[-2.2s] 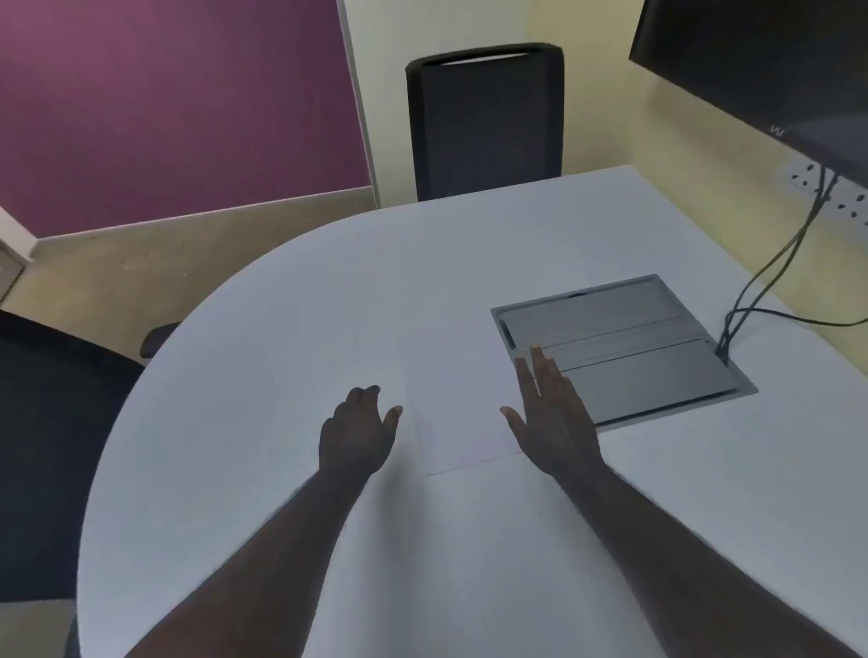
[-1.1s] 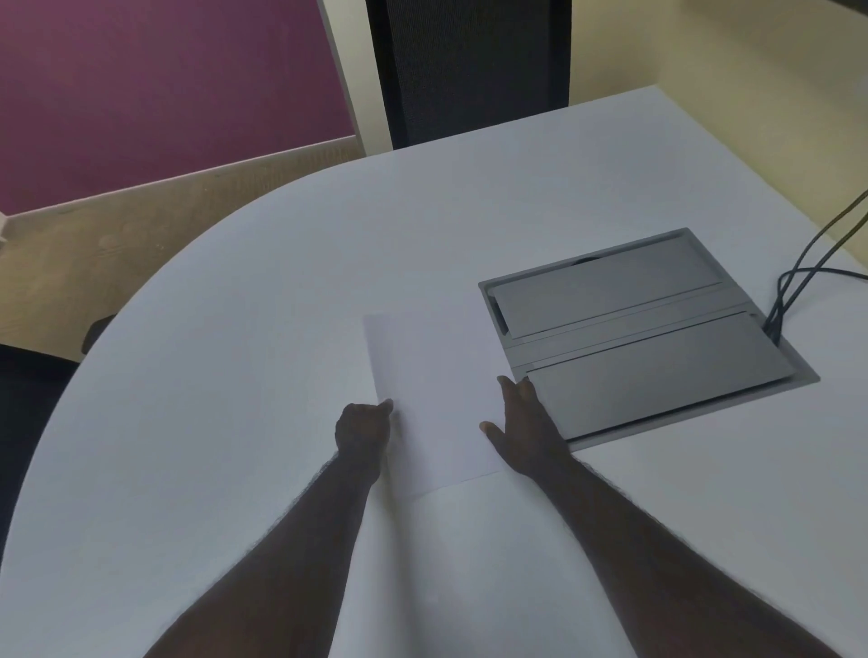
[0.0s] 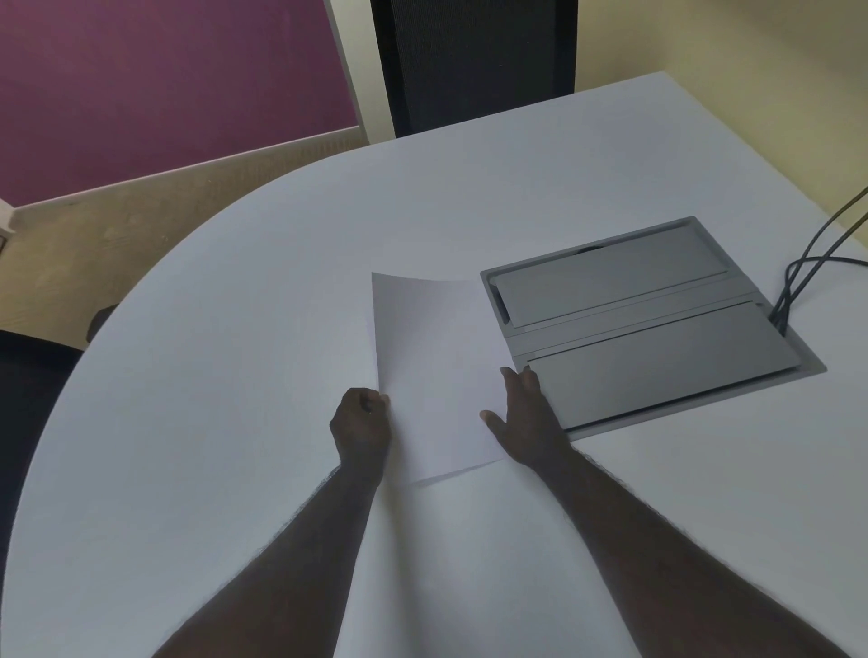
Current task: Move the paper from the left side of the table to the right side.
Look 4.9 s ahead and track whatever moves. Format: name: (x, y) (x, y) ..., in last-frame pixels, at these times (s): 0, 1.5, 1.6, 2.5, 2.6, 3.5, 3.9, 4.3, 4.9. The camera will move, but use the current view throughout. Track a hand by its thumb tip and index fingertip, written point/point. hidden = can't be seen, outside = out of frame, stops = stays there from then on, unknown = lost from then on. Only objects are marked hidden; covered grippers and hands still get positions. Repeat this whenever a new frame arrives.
white paper sheet: (442, 377) (350, 392) (331, 416) outside outside hidden hidden outside outside
left hand: (379, 400)/(382, 402) (214, 443)/(235, 445) (179, 470)/(204, 472) outside outside unknown
right hand: (486, 413)/(506, 373) (471, 392)/(469, 399) (467, 413)/(463, 420) outside outside unknown

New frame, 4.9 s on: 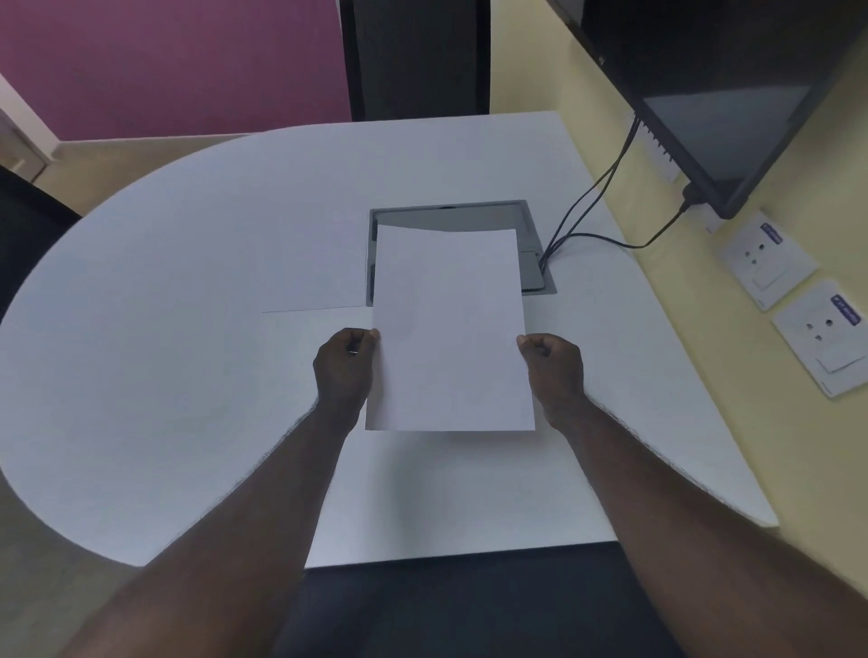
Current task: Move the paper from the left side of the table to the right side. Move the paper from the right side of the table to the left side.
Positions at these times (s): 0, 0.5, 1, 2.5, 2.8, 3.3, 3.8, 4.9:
white paper sheet: (449, 327) (454, 367) (453, 402) (473, 363) stops
left hand: (371, 333)/(376, 344) (388, 368)/(390, 380) (391, 403)/(391, 412) (385, 360)/(366, 340) (363, 339)/(320, 297) (187, 345)/(98, 290) outside (13, 227)/outside
right hand: (520, 339)/(516, 348) (515, 369)/(512, 379) (511, 402)/(513, 413) (495, 343)/(512, 312) (471, 312)/(492, 267) (326, 281)/(349, 211) (132, 292)/(165, 214) (178, 214)/(208, 167)

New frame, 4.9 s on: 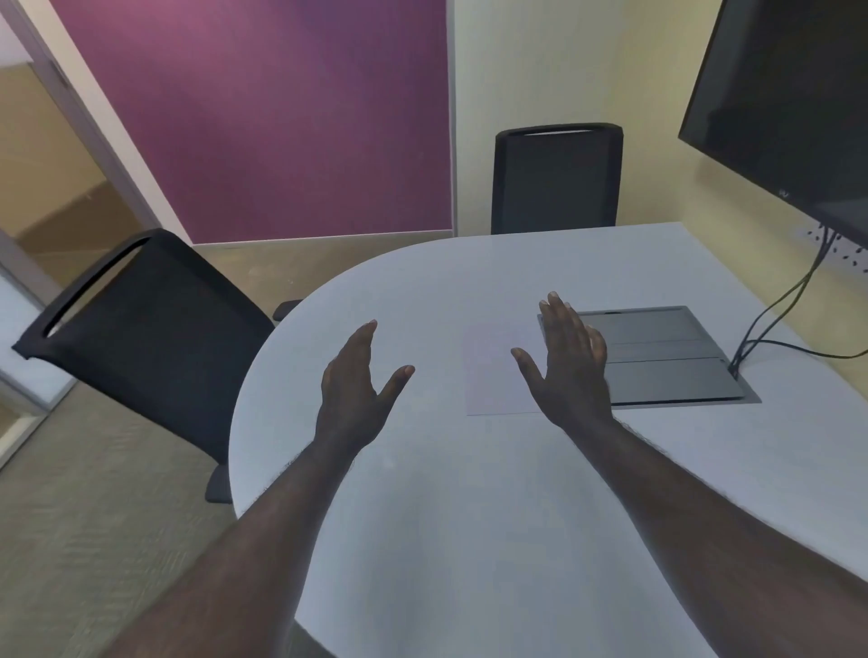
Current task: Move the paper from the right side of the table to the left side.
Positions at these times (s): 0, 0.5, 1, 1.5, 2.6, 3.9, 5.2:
white paper sheet: (503, 366) (503, 366) (503, 366) (503, 366) (503, 363) (507, 361) (470, 335)
left hand: (407, 364)/(370, 322) (408, 346)/(385, 315) (436, 335)/(420, 315) (461, 345)/(448, 342) (465, 358)/(459, 361) (470, 359)/(465, 361) (425, 336)/(427, 337)
right hand: (521, 348)/(545, 308) (505, 342)/(531, 309) (525, 340)/(548, 316) (529, 353)/(543, 339) (531, 379)/(540, 364) (533, 374)/(543, 363) (513, 335)/(513, 346)

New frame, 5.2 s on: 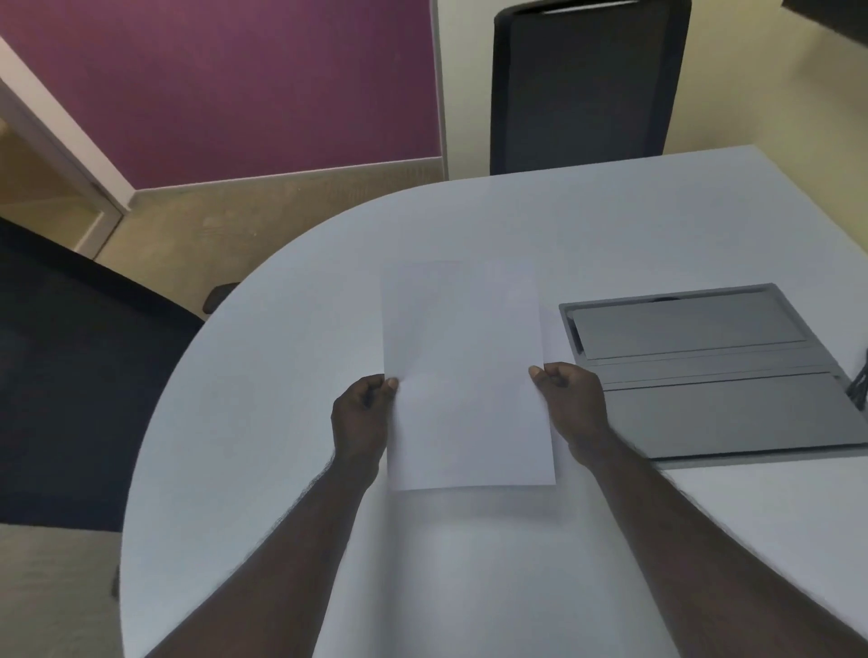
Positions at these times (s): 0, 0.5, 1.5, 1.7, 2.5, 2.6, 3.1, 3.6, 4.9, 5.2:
white paper sheet: (465, 372) (387, 380) outside outside outside outside outside outside outside outside
left hand: (393, 380)/(397, 381) (288, 393)/(301, 399) outside outside outside outside outside outside outside outside
right hand: (532, 369)/(532, 384) (462, 366)/(461, 375) outside outside outside outside outside outside outside outside

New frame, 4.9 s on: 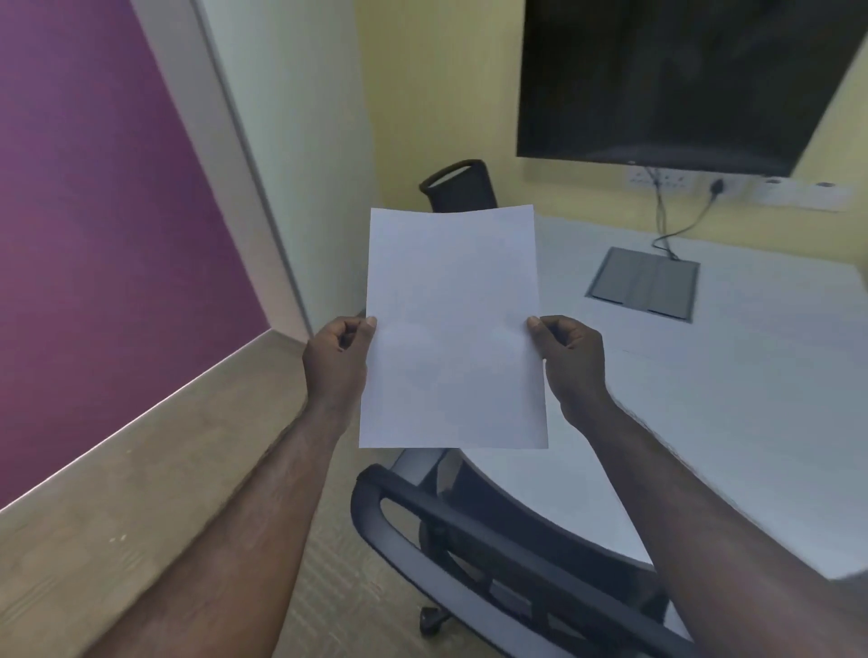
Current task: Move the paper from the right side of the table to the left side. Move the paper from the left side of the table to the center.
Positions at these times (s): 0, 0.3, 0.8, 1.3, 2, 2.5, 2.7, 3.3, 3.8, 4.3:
white paper sheet: (452, 326) (526, 321) (593, 346) (593, 379) (585, 422) (583, 429) (583, 431) (583, 432) (589, 427) (589, 427)
left hand: (373, 317)/(379, 330) (453, 306)/(455, 317) (537, 322)/(535, 333) (549, 353)/(546, 363) (544, 395)/(537, 404) (541, 403)/(535, 410) (541, 405)/(534, 410) (540, 406)/(534, 411) (550, 385)/(541, 397) (558, 353)/(553, 329)
right hand: (533, 322)/(525, 333) (602, 329)/(593, 341) (657, 356)/(649, 370) (645, 395)/(640, 411) (634, 432)/(631, 443) (631, 441)/(635, 461) (630, 443)/(634, 460) (628, 444)/(637, 456) (631, 412)/(649, 417) (628, 373)/(659, 361)

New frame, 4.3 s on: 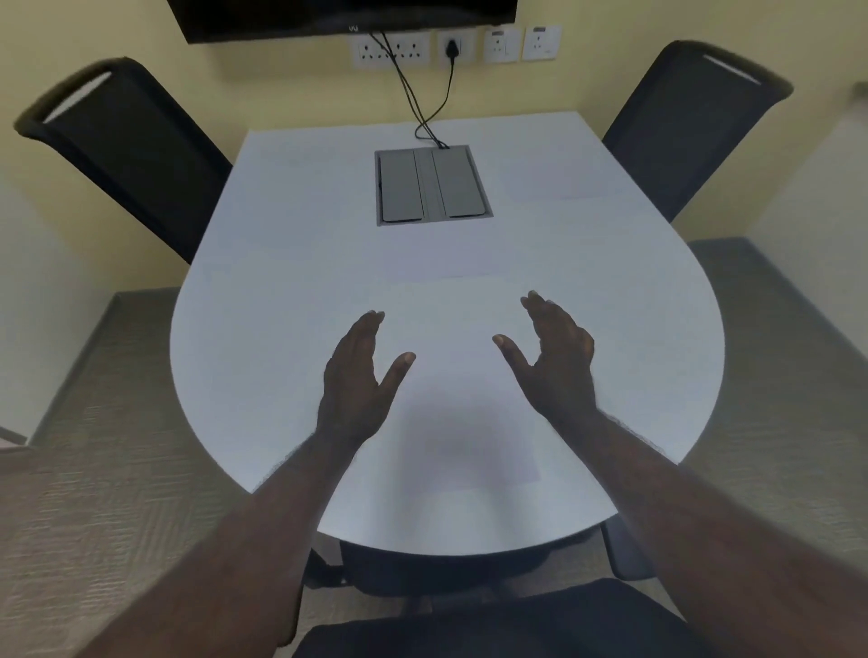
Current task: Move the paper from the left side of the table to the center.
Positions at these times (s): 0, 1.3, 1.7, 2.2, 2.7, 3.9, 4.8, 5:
left hand: (404, 352)/(378, 315) outside outside outside outside (111, 171)/(118, 137) (284, 167)/(301, 151) (310, 166)/(328, 150)
right hand: (502, 337)/(525, 302) (261, 280)/(303, 115) outside outside outside/(3, 234) (189, 207)/(222, 183) (312, 217)/(346, 212) (326, 218)/(356, 215)

